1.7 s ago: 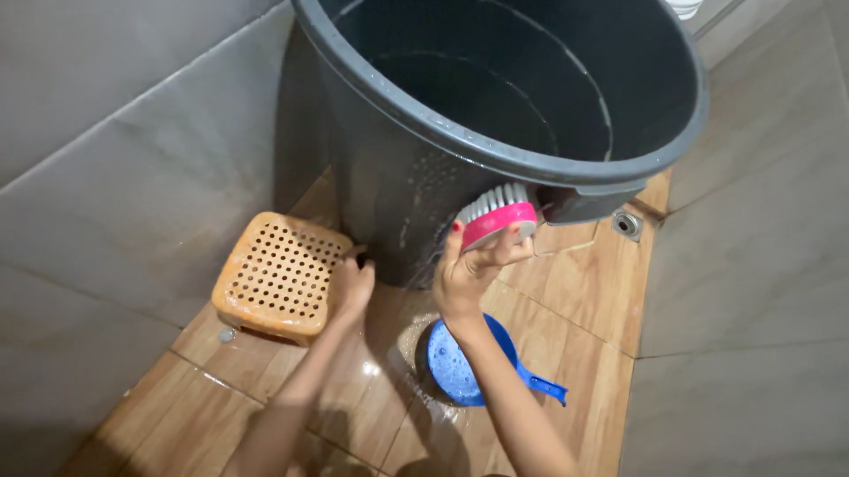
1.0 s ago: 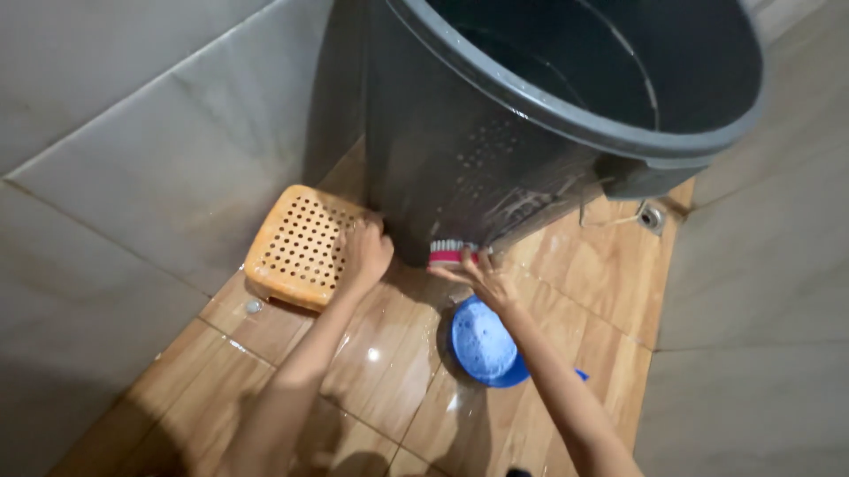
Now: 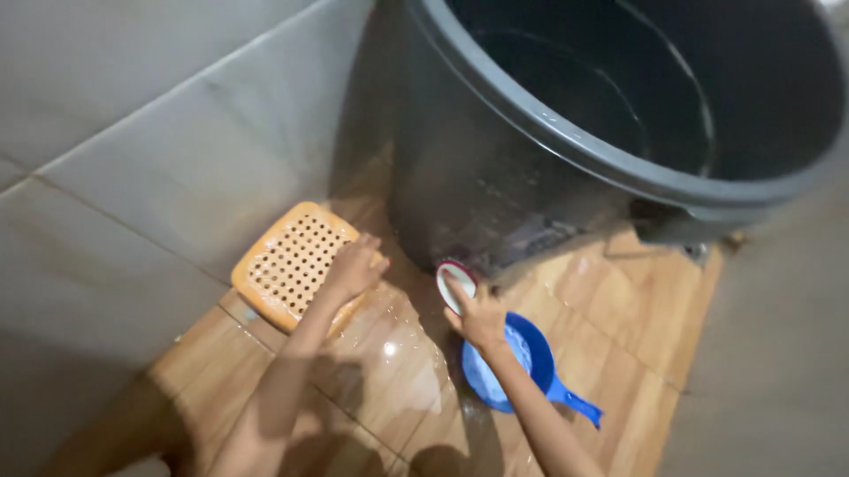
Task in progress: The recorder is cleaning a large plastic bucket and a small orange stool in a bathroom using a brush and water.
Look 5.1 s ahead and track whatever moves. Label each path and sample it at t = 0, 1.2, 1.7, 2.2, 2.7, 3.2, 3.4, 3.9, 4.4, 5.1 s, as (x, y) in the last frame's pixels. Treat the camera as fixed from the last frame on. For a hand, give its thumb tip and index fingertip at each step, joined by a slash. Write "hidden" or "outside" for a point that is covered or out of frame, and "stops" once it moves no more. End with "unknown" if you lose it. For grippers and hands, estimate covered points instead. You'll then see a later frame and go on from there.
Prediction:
large dark gray plastic bucket: (590, 126) (654, 116) (668, 103) (662, 116) (665, 109) (664, 112) (646, 127) (675, 145) (735, 167) (750, 150)
pink and white scrub brush: (455, 284) (374, 308) stops
small orange perforated stool: (300, 266) (270, 262) stops
left hand: (388, 264)/(379, 247) (513, 58)/(475, 73) (543, 92)/(509, 115) (690, 191)/(642, 217) (693, 202)/(643, 211) (459, 19)/(431, 17) outside outside/(407, 25) (471, 84)/(441, 115) (556, 255)/(476, 179)
right hand: (448, 315)/(443, 282) (587, 141)/(584, 165) (623, 172)/(618, 191) (774, 232)/(736, 230) (780, 223)/(754, 228) (456, 80)/(476, 121) (428, 57)/(454, 105) (438, 74)/(473, 129) (503, 160)/(527, 197) (553, 268)/(728, 242)

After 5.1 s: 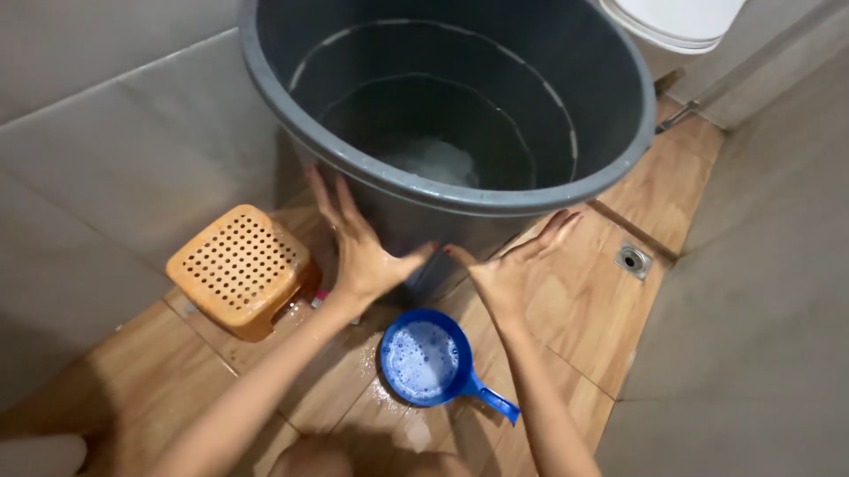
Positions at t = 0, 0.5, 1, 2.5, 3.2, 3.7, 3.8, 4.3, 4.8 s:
large dark gray plastic bucket: (444, 133) (470, 128) (466, 134) (463, 124) stops
pink and white scrub brush: (322, 299) (322, 299) (322, 299) (340, 313) (340, 335) (448, 387) (445, 355) (450, 398) (468, 229)
left hand: (425, 236)/(326, 174) (439, 233)/(323, 177) (419, 222)/(317, 150) (342, 347)/(341, 334) (345, 347)/(338, 332) (372, 337)/(372, 334) (375, 334)/(376, 333) (378, 295)/(382, 280) (499, 153)/(500, 105)
right hand: (445, 252)/(566, 216) (449, 259)/(474, 224) (426, 250)/(531, 209) (340, 362)/(345, 319) (346, 358)/(347, 315) (426, 352)/(436, 346) (427, 365)/(445, 341) (443, 418)/(457, 390) (455, 238)/(516, 234)

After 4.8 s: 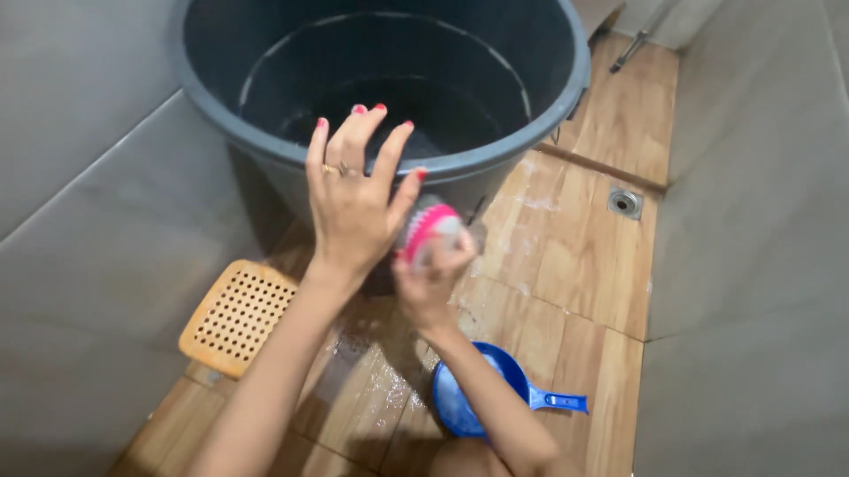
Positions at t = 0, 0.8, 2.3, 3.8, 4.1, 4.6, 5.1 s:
large dark gray plastic bucket: (382, 113) outside outside (297, 30) stops
pink and white scrub brush: (431, 233) (509, 164) (490, 185) (403, 160) (364, 253) (332, 252) (324, 246)
left hand: (414, 173)/(398, 135) (373, 78)/(366, 92) (391, 98)/(382, 92) (332, 177)/(321, 125) (329, 292)/(320, 235) (323, 350)/(308, 291) (309, 359)/(288, 303)
right hand: (417, 247)/(469, 228) (511, 152)/(533, 154) (494, 180)/(505, 180) (389, 187)/(415, 167) (387, 264)/(347, 259) (340, 260)/(297, 263) (326, 262)/(292, 250)

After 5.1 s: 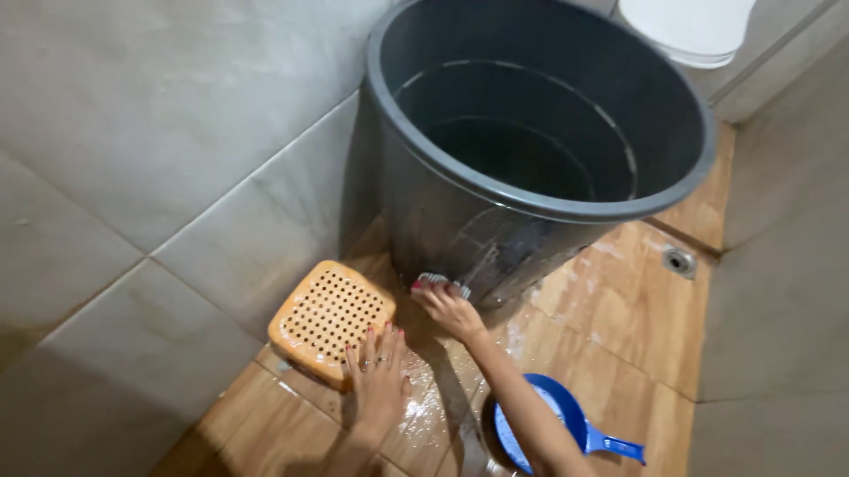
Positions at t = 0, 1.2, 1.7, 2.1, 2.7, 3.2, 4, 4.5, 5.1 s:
pink and white scrub brush: (439, 286) (390, 201) (390, 225) (398, 258) (434, 294) (490, 289) (468, 285) (398, 163) (382, 159)
left hand: (407, 378)/(399, 328) (400, 345)/(400, 310) (409, 362)/(393, 335) (409, 354)/(399, 323) (407, 350)/(402, 315) (407, 349)/(402, 313) (406, 354)/(397, 311) stops
right hand: (432, 298)/(409, 283) (399, 238)/(382, 217) (385, 243)/(380, 223) (388, 275)/(386, 248) (441, 315)/(423, 301) (487, 307)/(478, 304) (474, 302)/(448, 297) (394, 190)/(381, 171) (380, 183)/(371, 163)

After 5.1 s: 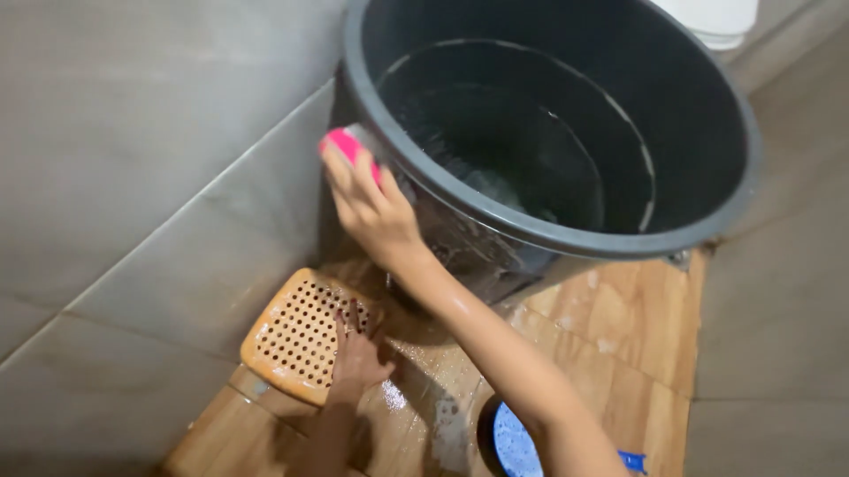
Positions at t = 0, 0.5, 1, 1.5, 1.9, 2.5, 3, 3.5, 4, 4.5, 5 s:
pink and white scrub brush: (356, 154) (643, 277) (582, 291) (516, 385) (628, 423) (582, 441) stops
blue plastic water dipper: (531, 440) (531, 440) (531, 440) (531, 440) (531, 440) (531, 440) (530, 436) (600, 406) outside (727, 420) outside
left hand: (390, 366)/(383, 315) (387, 360)/(376, 318) (385, 365)/(374, 322) (385, 366)/(374, 325) (386, 361)/(376, 323) (413, 360)/(395, 329) (454, 430)/(450, 416) (446, 353)/(447, 350) (445, 357)/(449, 360) (459, 362)/(463, 362) (491, 404)/(490, 407)
right hand: (355, 180)/(342, 156) (604, 267)/(671, 286) (555, 292)/(612, 301) (501, 392)/(533, 382) (619, 411)/(639, 415) (565, 451)/(537, 464) outside outside outside (658, 467)/(661, 453) outside

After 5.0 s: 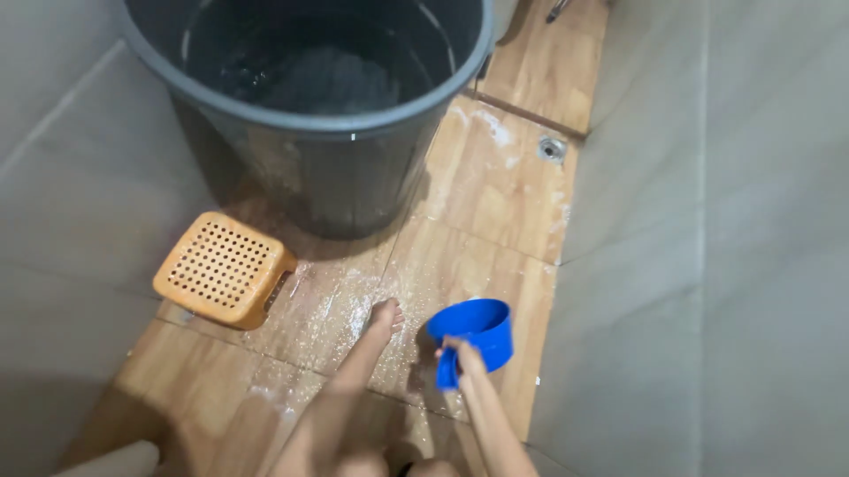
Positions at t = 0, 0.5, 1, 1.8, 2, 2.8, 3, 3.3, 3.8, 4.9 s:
blue plastic water dipper: (471, 335) (580, 314) hidden hidden hidden outside stops
left hand: (395, 302)/(399, 305) (351, 317)/(362, 328) outside unknown
right hand: (449, 339)/(446, 343) (591, 407)/(565, 472) unknown

